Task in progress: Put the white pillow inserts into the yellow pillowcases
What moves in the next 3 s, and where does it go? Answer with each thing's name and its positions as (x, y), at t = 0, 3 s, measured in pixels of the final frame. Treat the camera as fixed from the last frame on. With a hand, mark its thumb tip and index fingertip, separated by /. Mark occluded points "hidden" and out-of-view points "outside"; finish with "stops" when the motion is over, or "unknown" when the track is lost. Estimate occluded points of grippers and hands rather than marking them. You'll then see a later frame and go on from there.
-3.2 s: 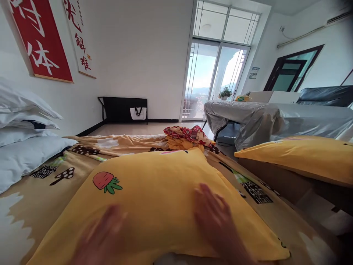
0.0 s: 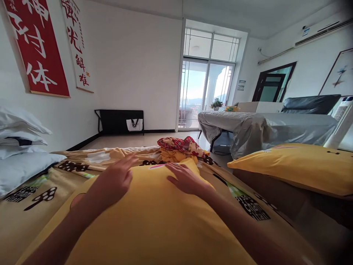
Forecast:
yellow pillow with carrot print: (154, 217) (139, 207)
right hand: (170, 176)/(167, 167) (190, 166)/(192, 167)

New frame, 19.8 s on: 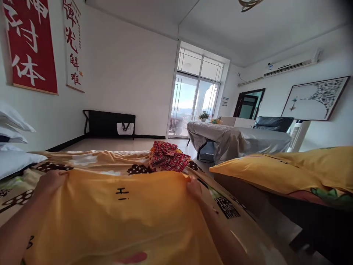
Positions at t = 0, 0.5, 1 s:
yellow pillowcase with rabbit and Hi print: (124, 221) (133, 209) (127, 219)
left hand: (70, 172)/(67, 174) (88, 174)/(87, 179) (90, 179)/(88, 182)
right hand: (190, 183)/(187, 179) (184, 174)/(183, 175) (166, 174)/(173, 168)

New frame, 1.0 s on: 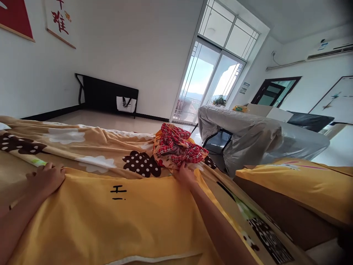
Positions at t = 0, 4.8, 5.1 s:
yellow pillowcase with rabbit and Hi print: (119, 225) outside outside
left hand: (63, 167)/(63, 170) outside (104, 264)/(107, 261)
right hand: (176, 171)/(185, 163) (190, 261)/(179, 259) outside/(143, 258)

